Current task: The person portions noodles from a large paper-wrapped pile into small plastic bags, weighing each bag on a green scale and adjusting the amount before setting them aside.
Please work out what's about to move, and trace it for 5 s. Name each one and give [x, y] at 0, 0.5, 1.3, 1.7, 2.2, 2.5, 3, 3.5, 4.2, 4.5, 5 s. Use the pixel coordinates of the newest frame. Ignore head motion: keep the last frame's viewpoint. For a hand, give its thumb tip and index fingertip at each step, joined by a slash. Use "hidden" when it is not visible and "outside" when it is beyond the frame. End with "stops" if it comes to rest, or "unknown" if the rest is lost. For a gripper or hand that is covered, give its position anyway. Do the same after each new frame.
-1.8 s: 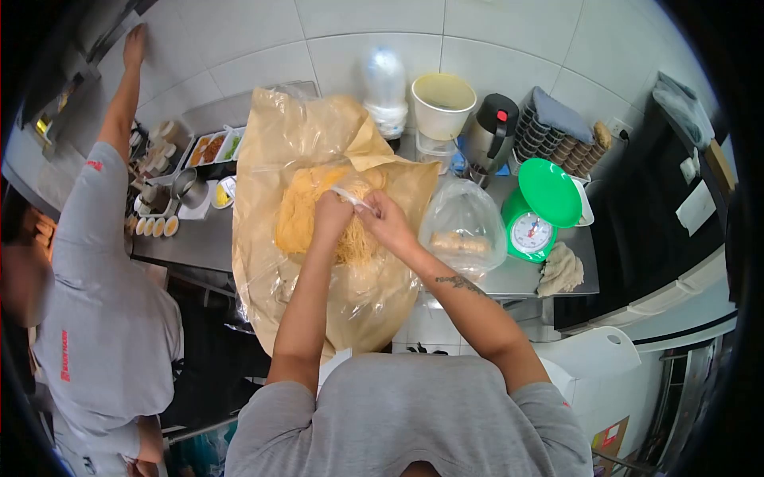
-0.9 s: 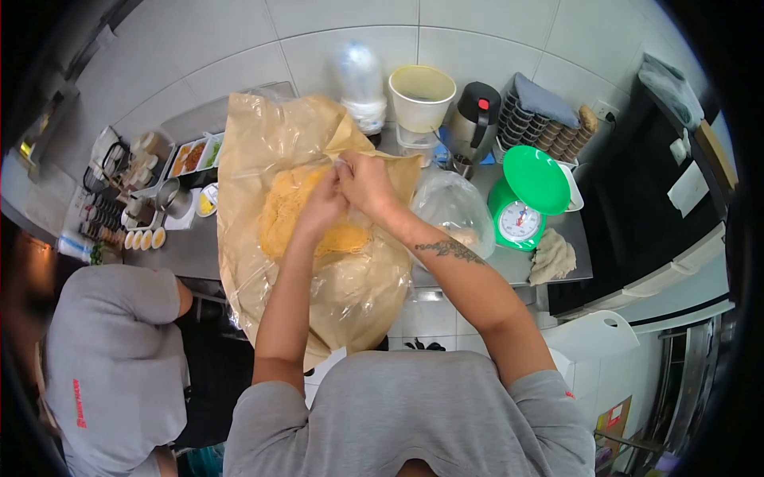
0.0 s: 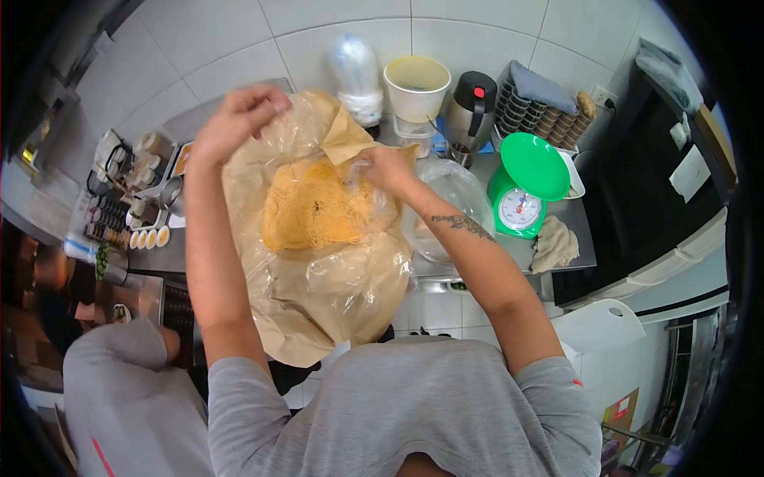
small clear plastic bag: [372, 197] [450, 105] [534, 160] [524, 141] [364, 222] [362, 238] [365, 232] [362, 237] [373, 211] [367, 208] [357, 219]
left hand: [281, 104]/[286, 109] [306, 193]/[308, 186] [357, 204]/[358, 195] [367, 193]/[367, 190] [384, 204]/[392, 199] [361, 234]/[358, 231] [358, 230]/[359, 227] [360, 218]/[363, 215] [340, 149]/[344, 160] [297, 106]/[300, 117] [268, 42]/[270, 56]
right hand: [363, 164]/[359, 158] [489, 46]/[479, 53] [548, 154]/[555, 146] [544, 117]/[538, 120] [379, 169]/[380, 170] [361, 190]/[365, 190] [357, 182]/[359, 185] [352, 186]/[355, 190] [374, 174]/[373, 174] [364, 160]/[358, 154] [370, 211]/[357, 195]

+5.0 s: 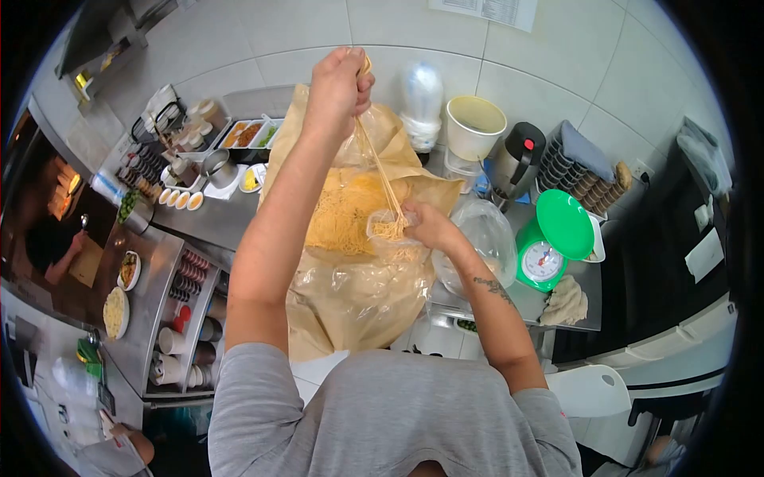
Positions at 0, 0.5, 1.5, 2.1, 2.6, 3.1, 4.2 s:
small clear plastic bag: [393, 235] [402, 234] [404, 219] [405, 228] [382, 201] [396, 220] [401, 201]
left hand: [363, 51]/[361, 64] outside [378, 196]/[375, 192] [390, 236]/[385, 227] [384, 168]/[377, 176] [395, 200]/[400, 202] [356, 178]/[366, 168]
right hand: [407, 230]/[399, 213] [419, 235]/[412, 217] [421, 202]/[417, 186] [417, 187]/[414, 181] [417, 221]/[439, 177] [416, 217]/[393, 211] [407, 191]/[402, 187]

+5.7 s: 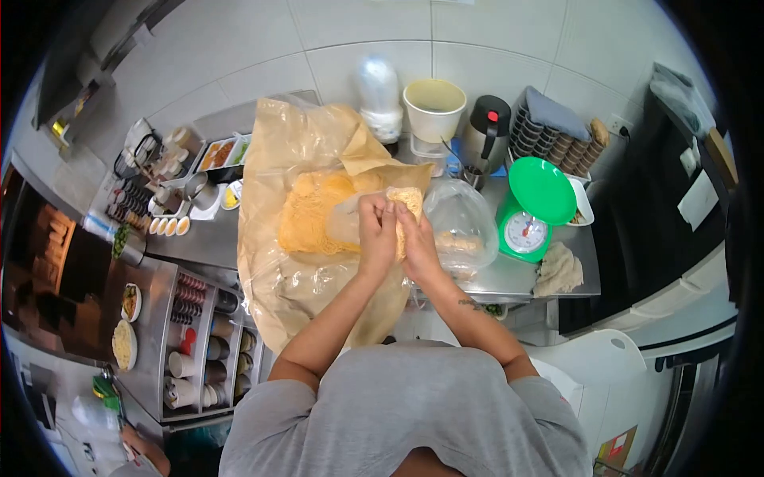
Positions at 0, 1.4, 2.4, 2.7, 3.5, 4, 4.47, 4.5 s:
small clear plastic bag: [400, 215] [455, 225] [454, 230] [439, 226] stops
small clear plastic bag: hidden hidden hidden hidden [362, 72] [366, 116] [339, 229] [342, 236]
left hand: [390, 207]/[392, 199] [458, 216]/[458, 216] [452, 232]/[460, 227] [355, 130]/[360, 125] [353, 28]/[350, 32] [304, 50]/[308, 55] [323, 241]/[316, 223] [319, 245]/[316, 230]
right hand: [405, 207]/[394, 201] [462, 196]/[455, 176] [475, 187]/[469, 169] [462, 209]/[456, 189] [443, 222]/[437, 216] [414, 151]/[432, 113] [356, 231]/[347, 221] [353, 239]/[344, 231]

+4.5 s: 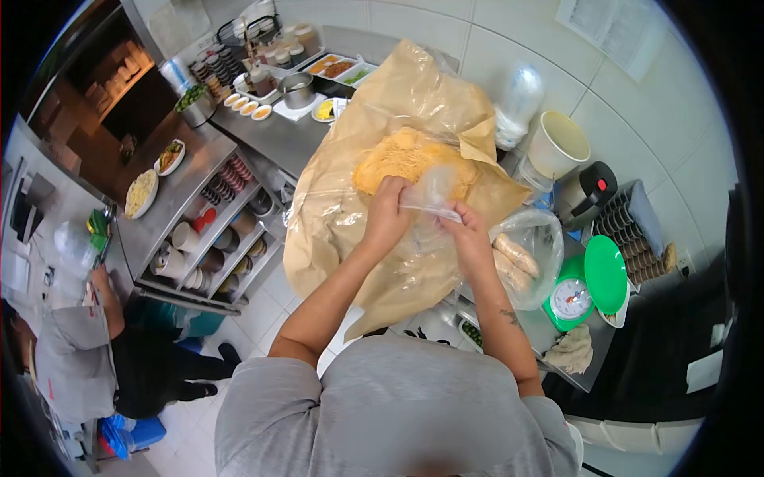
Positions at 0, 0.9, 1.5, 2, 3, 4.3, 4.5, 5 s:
small clear plastic bag: [432, 205] [475, 175] [458, 159] [432, 165] [460, 180] [470, 181] [476, 200] [472, 225]
bunch of yellow noodles: hidden hidden hidden hidden [418, 162] [455, 72] [440, 62] [409, 100]
left hand: [403, 201]/[409, 185] [397, 189]/[400, 162] [416, 155]/[405, 138] [406, 140]/[410, 144] [406, 171]/[398, 153] outside outside [419, 56]/[421, 57]
right hand: [444, 215]/[440, 202] [483, 168]/[496, 148] [472, 150]/[476, 136] [465, 156]/[458, 153] [442, 135]/[446, 125] [460, 139]/[460, 124] [459, 157]/[458, 145] [460, 188]/[466, 174]

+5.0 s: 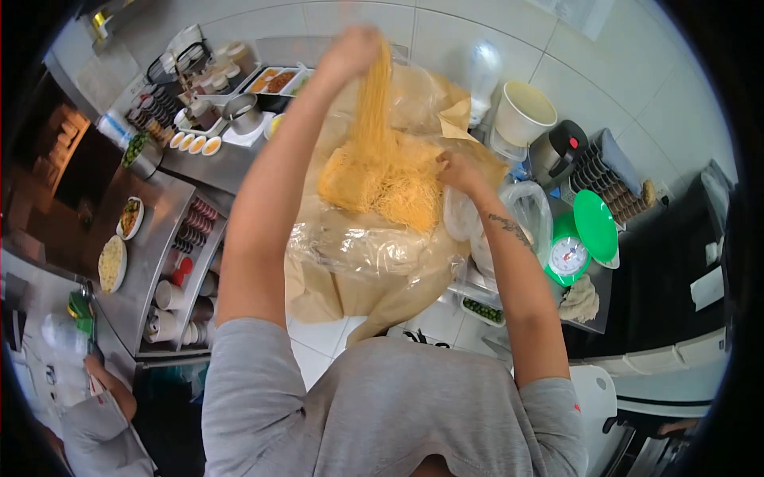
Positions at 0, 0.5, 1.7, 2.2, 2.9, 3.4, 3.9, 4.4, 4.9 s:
small clear plastic bag: [458, 211] [451, 231] [442, 185] [415, 151] [422, 161] [424, 155] [442, 153] [455, 160] [470, 186]
bunch of yellow noodles: [374, 101] [394, 125] outside [404, 162] [406, 164] [405, 157] [423, 163] [441, 167] [459, 194]
left hand: [376, 54]/[377, 53] [393, 107]/[388, 90] outside [408, 161]/[414, 154] [412, 161]/[408, 122] [410, 140]/[417, 122] [422, 168]/[421, 143] [447, 147]/[453, 138] [456, 159]/[455, 161]
right hand: [439, 178]/[440, 162] [421, 201]/[424, 184] [426, 149]/[432, 142] [417, 144]/[413, 136] [430, 132]/[435, 129] [431, 119]/[428, 120] [448, 122]/[448, 126] [467, 121]/[470, 124] [485, 142]/[482, 143]

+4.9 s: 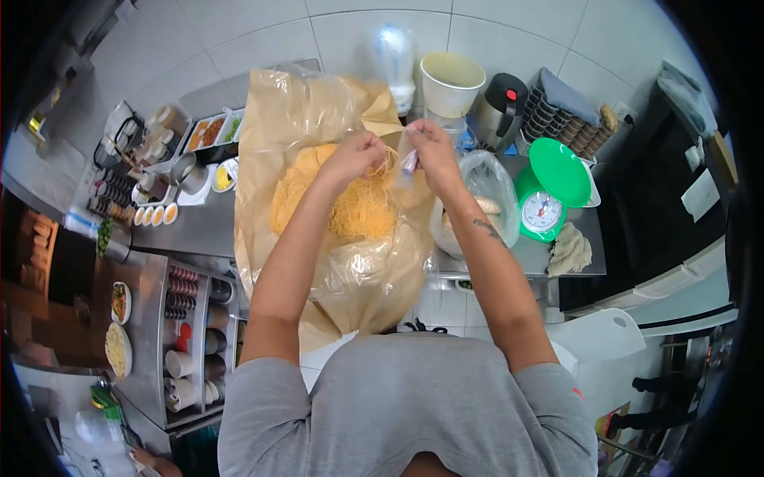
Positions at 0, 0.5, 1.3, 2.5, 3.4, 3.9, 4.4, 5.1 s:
small clear plastic bag: [408, 179] [388, 179] [381, 153] [572, 158] [578, 162] [567, 155] [476, 141] [413, 174]
bunch of yellow noodles: [400, 191] [379, 198] [374, 166] [570, 163] [577, 164] [566, 159] [472, 161] [409, 184]
left hand: [386, 157]/[386, 159] [373, 165]/[372, 150] [386, 133]/[382, 124] [400, 200]/[398, 194] [339, 94]/[338, 98] outside [294, 116]/[292, 116] [378, 172]/[375, 167]
right hand: [410, 130]/[407, 132] [414, 144]/[415, 146] [401, 113]/[399, 119] [585, 135]/[582, 136] [600, 172]/[601, 162] [584, 138]/[582, 137] [505, 100]/[501, 92] [423, 147]/[421, 146]

